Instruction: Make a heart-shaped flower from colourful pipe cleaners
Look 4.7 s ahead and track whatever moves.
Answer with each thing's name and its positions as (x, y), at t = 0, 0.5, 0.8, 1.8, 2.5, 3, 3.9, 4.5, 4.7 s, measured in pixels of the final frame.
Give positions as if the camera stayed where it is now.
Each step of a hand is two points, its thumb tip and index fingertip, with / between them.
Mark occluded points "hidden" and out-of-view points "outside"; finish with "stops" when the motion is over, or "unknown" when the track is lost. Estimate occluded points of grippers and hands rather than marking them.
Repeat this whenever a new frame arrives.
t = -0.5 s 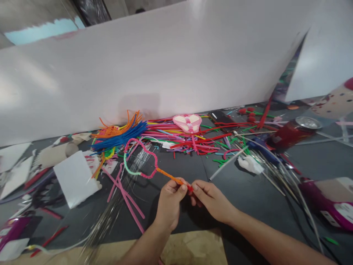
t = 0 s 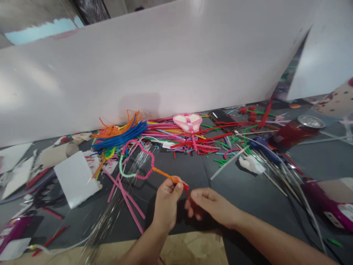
pink and mint pipe cleaner loop with orange stem: (153, 169) (155, 173) (153, 178) (154, 177) (155, 174) (156, 176) (154, 175) (155, 179) (156, 179)
left hand: (183, 182)/(181, 181) (187, 186)/(185, 185) (187, 187)/(188, 188) (188, 186)/(188, 189) (186, 186)/(187, 185) (185, 183)/(189, 189) (184, 183)/(186, 186) (186, 184)/(189, 187) (187, 184)/(190, 187)
right hand: (191, 191)/(190, 207) (195, 193)/(187, 191) (192, 188)/(192, 191) (192, 190)/(191, 193) (191, 188)/(192, 189) (196, 187)/(192, 189) (198, 181)/(191, 185) (196, 188)/(190, 187) (197, 188)/(191, 190)

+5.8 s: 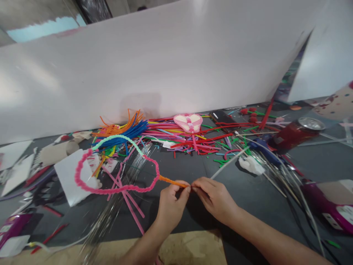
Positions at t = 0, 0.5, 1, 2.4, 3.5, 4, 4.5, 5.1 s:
pink and mint pipe cleaner loop with orange stem: (159, 177) (163, 177) (153, 170) (174, 152) (184, 151) (185, 152) (189, 152) (206, 156)
short crimson-pink pipe cleaner: hidden hidden hidden (191, 181) (193, 187) (192, 190) (202, 197) (203, 198)
left hand: (188, 187)/(190, 188) (187, 187)/(190, 189) (183, 182)/(185, 183) (187, 187)/(186, 175) (192, 184)/(193, 175) (191, 186)/(193, 180) (193, 189)/(195, 182) (194, 190)/(191, 182)
right hand: (196, 188)/(191, 191) (195, 191)/(193, 193) (215, 165)/(208, 161) (194, 181)/(189, 180) (194, 183)/(193, 187) (193, 185)/(193, 190) (193, 191)/(190, 190) (192, 189)/(194, 195)

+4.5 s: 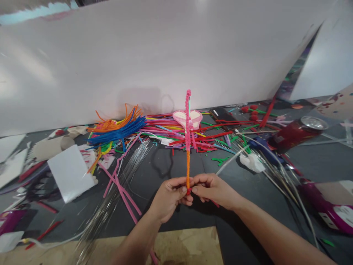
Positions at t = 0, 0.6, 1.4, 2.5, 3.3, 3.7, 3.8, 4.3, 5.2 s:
pink and mint pipe cleaner loop with orange stem: (188, 150) (205, 154) (214, 160) (201, 154) (192, 145) (200, 148) (201, 149) (202, 149) (207, 153)
short crimson-pink pipe cleaner: (200, 196) (201, 197) (202, 194) (190, 192) (197, 190) (189, 180) (189, 180) (190, 184) (191, 186)
left hand: (191, 188)/(193, 180) (191, 189)/(189, 180) (187, 184)/(190, 185) (191, 181)/(190, 191) (187, 180)/(189, 185) (188, 180)/(191, 184) (188, 181)/(191, 185) (189, 180)/(191, 188) (190, 181)/(191, 189)
right hand: (191, 189)/(188, 189) (190, 188)/(191, 193) (192, 181)/(191, 185) (191, 185)/(192, 189) (190, 179)/(190, 183) (192, 181)/(193, 186) (193, 181)/(194, 188) (195, 183)/(192, 183) (194, 182)/(196, 191)

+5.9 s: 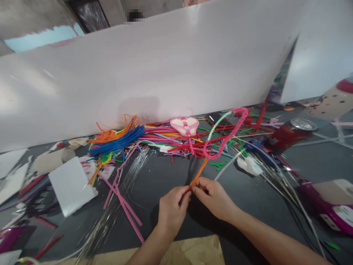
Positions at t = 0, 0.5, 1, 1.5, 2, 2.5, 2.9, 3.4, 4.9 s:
pink and mint pipe cleaner loop with orange stem: (207, 159) (198, 161) (194, 160) (200, 161) (193, 155) (210, 160) (211, 162) (202, 160) (210, 161)
left hand: (189, 193)/(191, 190) (188, 189)/(189, 193) (189, 189)/(189, 192) (189, 188)/(190, 194) (192, 191)/(189, 199) (190, 193)/(189, 187) (188, 192)/(191, 194) (191, 190)/(191, 200) (187, 190)/(189, 191)
right hand: (194, 187)/(196, 195) (192, 189)/(189, 193) (192, 190)/(190, 196) (194, 190)/(193, 195) (193, 190)/(188, 194) (190, 185)/(192, 191) (192, 186)/(195, 194) (192, 189)/(189, 194) (192, 186)/(193, 192)

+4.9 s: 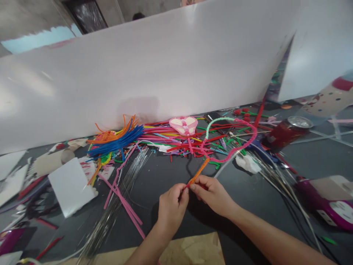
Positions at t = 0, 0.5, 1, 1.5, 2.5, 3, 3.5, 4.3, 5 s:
pink and mint pipe cleaner loop with orange stem: (208, 160) (202, 158) (202, 159) (206, 157) (199, 159) (202, 159) (201, 159) (200, 161) (197, 163)
short crimson-pink pipe cleaner: (187, 187) (190, 192) (191, 191) (190, 191) (190, 194) (188, 187) (191, 193) (193, 195) (190, 194)
left hand: (186, 189)/(189, 190) (189, 187)/(192, 199) (192, 191)/(191, 198) (188, 186)/(192, 190) (191, 189)/(194, 199) (189, 188)/(191, 193) (190, 188)/(194, 198) (195, 193)/(194, 200) (192, 192)/(192, 204)

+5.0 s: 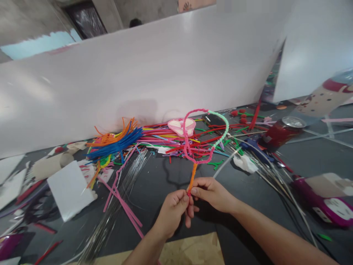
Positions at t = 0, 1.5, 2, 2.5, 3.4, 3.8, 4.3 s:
pink and mint pipe cleaner loop with orange stem: (195, 164) (190, 164) (173, 209) (180, 220) (186, 230) (190, 231) (192, 227)
short crimson-pink pipe cleaner: (189, 194) (195, 202) (185, 249) hidden hidden outside outside
long red pipe cleaner: hidden hidden hidden (178, 137) (185, 71) (224, 169) (200, 173)
left hand: (191, 192)/(191, 205) (188, 188)/(187, 186) (152, 176)/(150, 165) (160, 180)/(159, 171) (169, 183)/(168, 175) (166, 182)/(162, 172) (168, 183)/(171, 176)
right hand: (191, 190)/(192, 197) (189, 190)/(196, 197) (197, 222)/(193, 223) (169, 138)/(170, 137) (179, 87)/(174, 89) (214, 168)/(212, 172) (192, 175)/(191, 176)

